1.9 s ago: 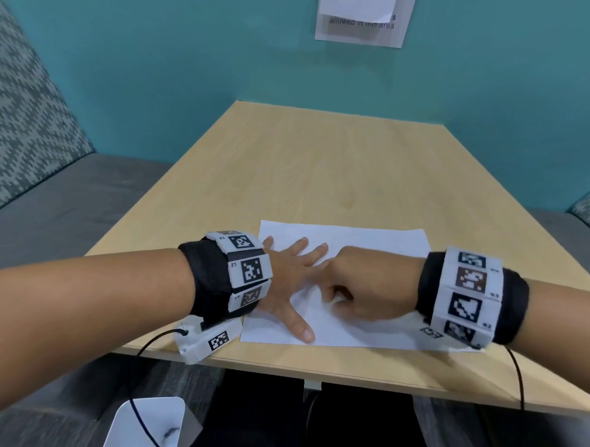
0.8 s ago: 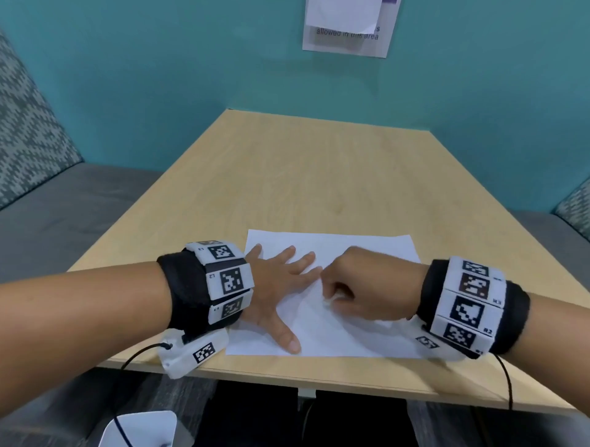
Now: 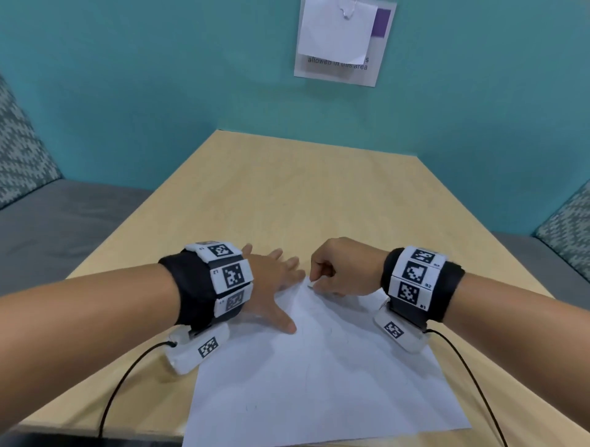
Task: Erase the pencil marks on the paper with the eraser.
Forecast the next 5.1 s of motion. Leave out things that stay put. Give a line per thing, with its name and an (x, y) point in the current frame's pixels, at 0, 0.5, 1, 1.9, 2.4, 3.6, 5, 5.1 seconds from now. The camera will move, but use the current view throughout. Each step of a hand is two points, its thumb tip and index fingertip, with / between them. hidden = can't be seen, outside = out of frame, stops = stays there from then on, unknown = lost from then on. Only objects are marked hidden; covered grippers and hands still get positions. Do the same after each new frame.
small white eraser: (312, 285) (301, 294) (311, 278) (323, 281) (317, 284) (323, 286) (313, 312) (323, 290)
left hand: (297, 327)/(305, 267) (295, 331)/(310, 276) (294, 332)/(305, 271) (300, 326)/(313, 270) (302, 332)/(319, 273) (302, 334)/(317, 273) (311, 329)/(324, 286) (311, 330)/(328, 276)
right hand: (314, 282)/(316, 282) (306, 293)/(306, 294) (314, 278)/(316, 278) (325, 279)/(327, 279) (321, 282)/(322, 284) (326, 285)/(326, 286) (318, 312)/(315, 312) (327, 290)/(327, 291)

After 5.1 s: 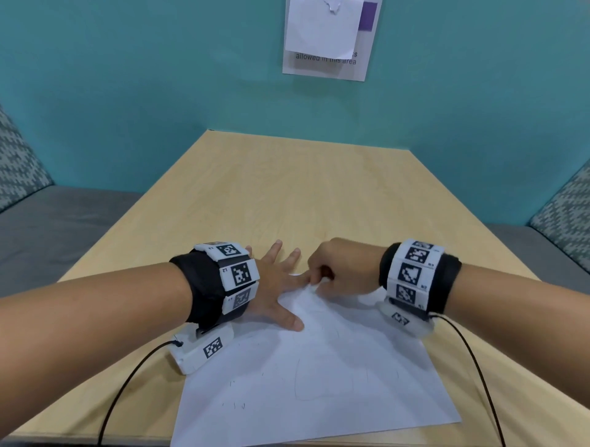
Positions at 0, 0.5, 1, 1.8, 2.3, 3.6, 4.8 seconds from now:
small white eraser: (314, 288) (306, 309) (318, 283) (317, 295) (311, 307) (323, 292) (328, 286)
left hand: (303, 328)/(319, 273) (302, 329)/(318, 276) (302, 329)/(318, 269) (302, 333)/(319, 271) (310, 324)/(321, 284) (313, 323)/(328, 270) (314, 321)/(329, 264)
right hand: (318, 288)/(318, 288) (313, 306)/(313, 310) (323, 281)/(323, 282) (323, 291)/(322, 293) (317, 304)/(318, 305) (328, 289)/(327, 289) (332, 286)/(331, 285)

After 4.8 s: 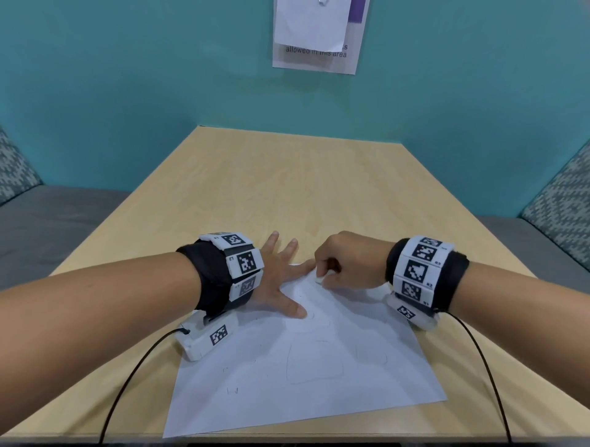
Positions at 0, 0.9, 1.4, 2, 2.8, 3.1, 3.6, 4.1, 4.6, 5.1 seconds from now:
small white eraser: (319, 280) (318, 294) (322, 284) (312, 304) (292, 311) (290, 318) (302, 302) (306, 317) (305, 320) (325, 289)
left hand: (305, 315)/(320, 258) (304, 317)/(318, 259) (304, 316)/(316, 259) (290, 350)/(310, 269) (290, 352)/(306, 279) (290, 352)/(307, 281) (292, 350)/(310, 275) (289, 351)/(306, 270) stops
right hand: (322, 280)/(322, 279) (322, 292)/(323, 291) (324, 283)/(326, 285) (312, 306)/(310, 301) (297, 308)/(295, 310) (297, 312)/(295, 316) (306, 299)/(303, 301) (311, 313)/(310, 315) (312, 315)/(311, 320) (328, 288)/(328, 288)

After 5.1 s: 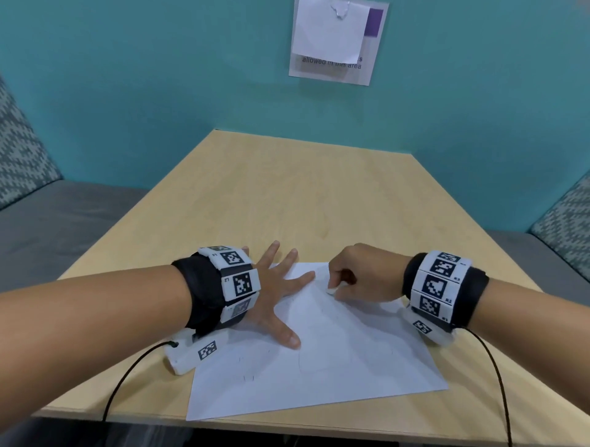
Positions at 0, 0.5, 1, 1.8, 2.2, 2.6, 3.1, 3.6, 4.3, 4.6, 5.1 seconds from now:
small white eraser: (333, 290) (316, 331) (322, 312) (333, 298) (324, 327) (331, 317) (330, 329) (337, 314) (340, 310) (328, 324) (330, 302)
left hand: (296, 347)/(315, 272) (308, 355)/(336, 284) (308, 353)/(333, 285) (310, 350)/(339, 277) (308, 350)/(337, 279) (309, 351)/(338, 274) (308, 349)/(333, 272) (308, 350)/(332, 271) (307, 349)/(331, 269) (307, 349)/(332, 271) (282, 367)/(316, 284)
right hand: (336, 290)/(335, 290) (323, 329)/(319, 329) (325, 311)/(324, 310) (335, 299)/(331, 295) (329, 324)/(325, 322) (334, 313)/(331, 312) (332, 324)/(329, 323) (338, 312)/(335, 310) (341, 310)/(339, 306) (328, 323)/(326, 320) (331, 302)/(330, 299)

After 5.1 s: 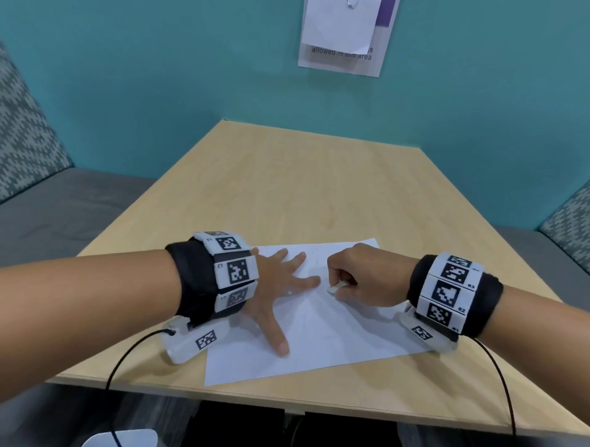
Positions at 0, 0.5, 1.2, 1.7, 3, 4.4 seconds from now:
small white eraser: (335, 288) (314, 306) (318, 336) (335, 299) (340, 310) (352, 301)
left hand: (286, 348)/(321, 271) (285, 357)/(324, 281) (285, 355)/(319, 272) (286, 357)/(319, 273) (306, 355)/(350, 287) (302, 356)/(343, 276)
right hand: (336, 288)/(335, 286) (320, 302)/(318, 305) (323, 337)/(323, 335) (337, 303)/(336, 299) (342, 310)/(336, 308) (353, 302)/(351, 298)

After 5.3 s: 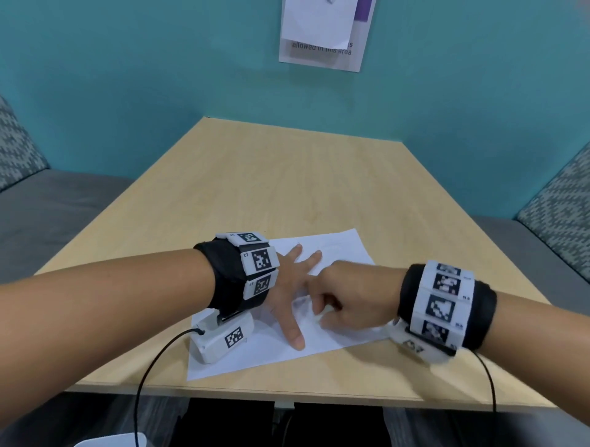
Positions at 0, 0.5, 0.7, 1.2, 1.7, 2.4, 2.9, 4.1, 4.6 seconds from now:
white sheet of paper: (293, 294) (292, 296) (292, 297) (291, 296) (291, 296) (290, 297) (289, 298) (271, 312) (271, 316)
small white eraser: (319, 316) (333, 301) (329, 322) (322, 326) (337, 295) (330, 325) (335, 319) (339, 258) (312, 274)
left hand: (297, 350)/(331, 294) (298, 347)/(339, 283) (299, 344)/(343, 288) (297, 353)/(339, 294) (298, 355)/(343, 276) (300, 342)/(348, 275) (293, 347)/(340, 273) (302, 311)/(324, 248) (307, 298)/(323, 252)
right hand: (323, 316)/(317, 313) (332, 304)/(329, 298) (330, 321)/(326, 316) (324, 327)/(319, 321) (338, 296)/(336, 292) (331, 324)/(326, 319) (334, 316)/(332, 312) (341, 259)/(339, 255) (313, 276)/(315, 272)

